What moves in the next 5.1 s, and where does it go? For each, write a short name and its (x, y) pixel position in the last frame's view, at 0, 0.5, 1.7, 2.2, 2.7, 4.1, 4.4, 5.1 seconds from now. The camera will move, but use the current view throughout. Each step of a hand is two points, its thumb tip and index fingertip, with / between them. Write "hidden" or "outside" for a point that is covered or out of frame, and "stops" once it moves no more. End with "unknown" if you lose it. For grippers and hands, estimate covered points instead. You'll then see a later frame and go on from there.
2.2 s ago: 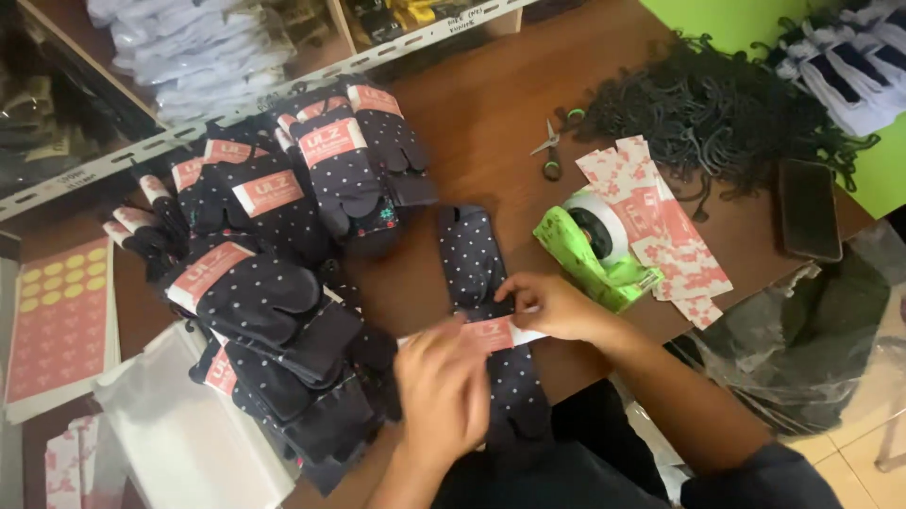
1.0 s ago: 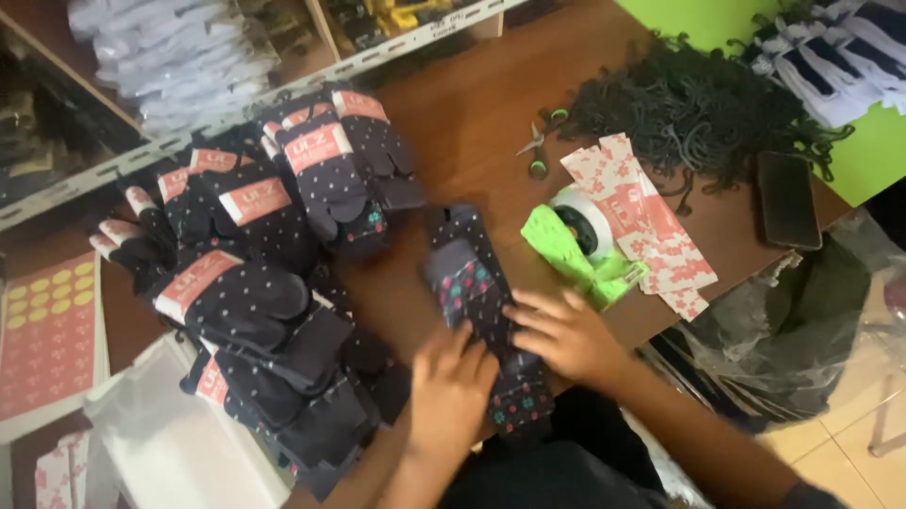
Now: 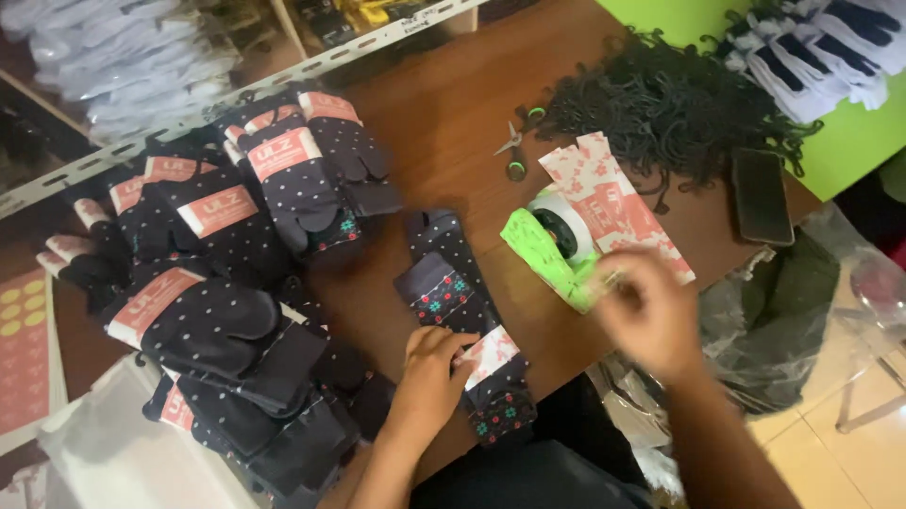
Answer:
navy polka-dot sock pair with hook: (459, 325) (452, 329) (462, 316) (192, 449) (145, 476) stops
navy polka-dot sock pair: (444, 240) (444, 240) (444, 240) (476, 328) (454, 342) (471, 340) (464, 333) (490, 357)
pink and white paper label band: (488, 355) (483, 361) (495, 342) (124, 398) (98, 439) stops
left hand: (474, 363)/(478, 341) (473, 364)/(477, 345) (488, 373)/(500, 332) (104, 426)/(103, 415) (450, 337)/(375, 291) (414, 307)/(437, 291) (443, 310)/(433, 305) (487, 357)/(479, 338)
right hand: (575, 301)/(588, 279) (605, 313)/(612, 321) (461, 248)/(450, 238) (423, 234)/(433, 214) (415, 261)/(423, 214) (517, 373)/(528, 383) (541, 363)/(526, 375) (643, 207)/(646, 182)

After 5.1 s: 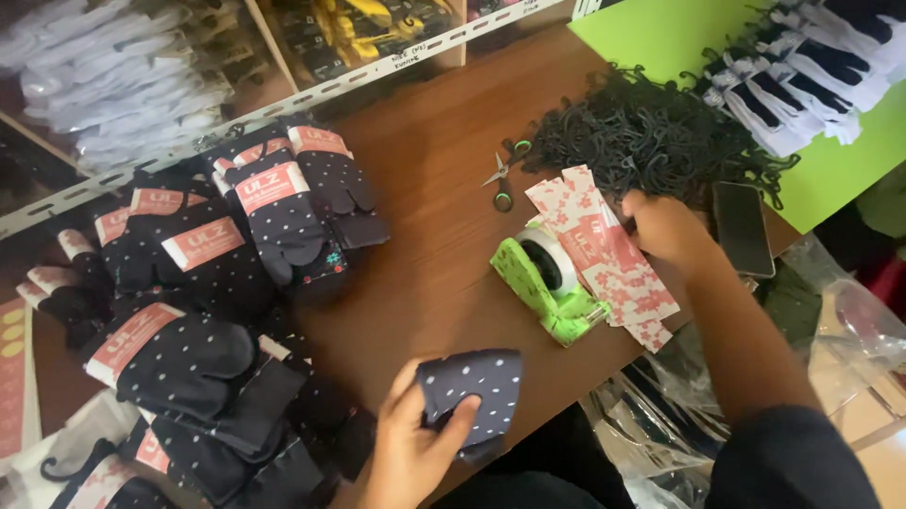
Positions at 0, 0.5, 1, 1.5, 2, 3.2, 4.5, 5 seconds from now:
navy polka-dot sock pair: (474, 400) (491, 429) (502, 443) (507, 447) (495, 410) (448, 414) (470, 386) (463, 372)
pink and white paper label band: hidden hidden hidden hidden hidden (610, 262) hidden (506, 382)
black plastic sock hook: hidden hidden (651, 212) (473, 382) (502, 323) (435, 320) hidden (515, 462)
left hand: (471, 398)/(464, 379) (483, 432)/(476, 417) (500, 444)/(478, 419) (509, 445)/(454, 380) (492, 452)/(485, 417) (418, 406)/(381, 352) (430, 397)/(430, 375) (452, 445)/(466, 428)
right hand: (629, 238)/(631, 213) (644, 243)/(638, 221) (654, 201)/(635, 207) (487, 388)/(471, 383) (532, 307)/(510, 304) (618, 249)/(614, 247) (499, 365)/(506, 356) (518, 396)/(526, 361)

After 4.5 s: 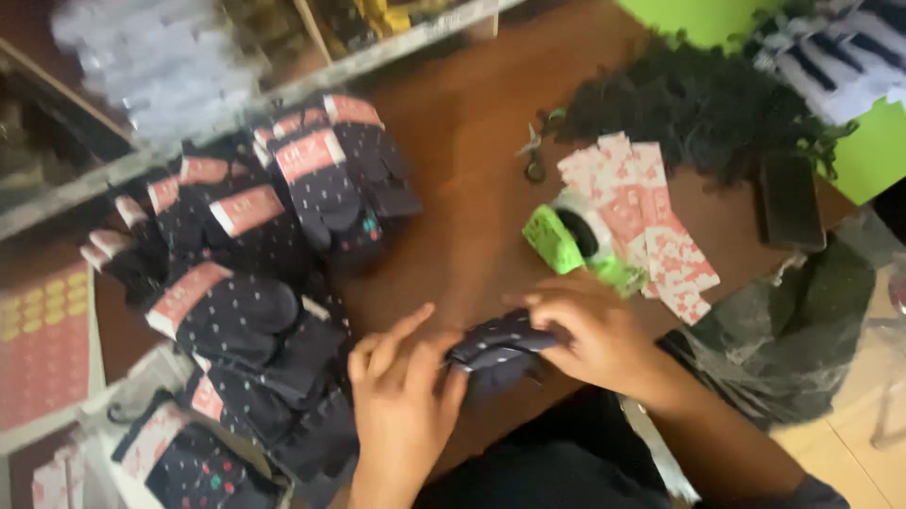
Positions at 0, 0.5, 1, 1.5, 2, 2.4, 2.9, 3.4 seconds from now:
navy polka-dot sock pair with hook: (193, 460) (193, 460) (193, 460) (193, 460) (193, 460) (193, 460) (187, 477) (203, 416)
navy polka-dot sock pair: (498, 353) (490, 345) (484, 336) (484, 344) (477, 338) (525, 420) (267, 354) (283, 340)
pink and white paper label band: (151, 438) (151, 438) (151, 438) (151, 438) (151, 438) (151, 438) (137, 454) hidden
pink and white paper label band: hidden (533, 356) (512, 377) (509, 376) (503, 382) (503, 397) (224, 320) (248, 313)
left hand: (459, 361)/(460, 340) (480, 413)/(493, 397) (493, 375)/(497, 366) (491, 380)/(498, 370) (493, 377)/(491, 359) (434, 441)/(437, 409) (179, 496)/(91, 501) (230, 411)/(177, 382)
right hand: (526, 334)/(534, 324) (544, 369)/(553, 335) (511, 401)/(508, 358) (624, 277)/(624, 275) (518, 368)/(501, 351) (508, 382)/(500, 354) (272, 360)/(286, 278) (318, 321)/(315, 293)

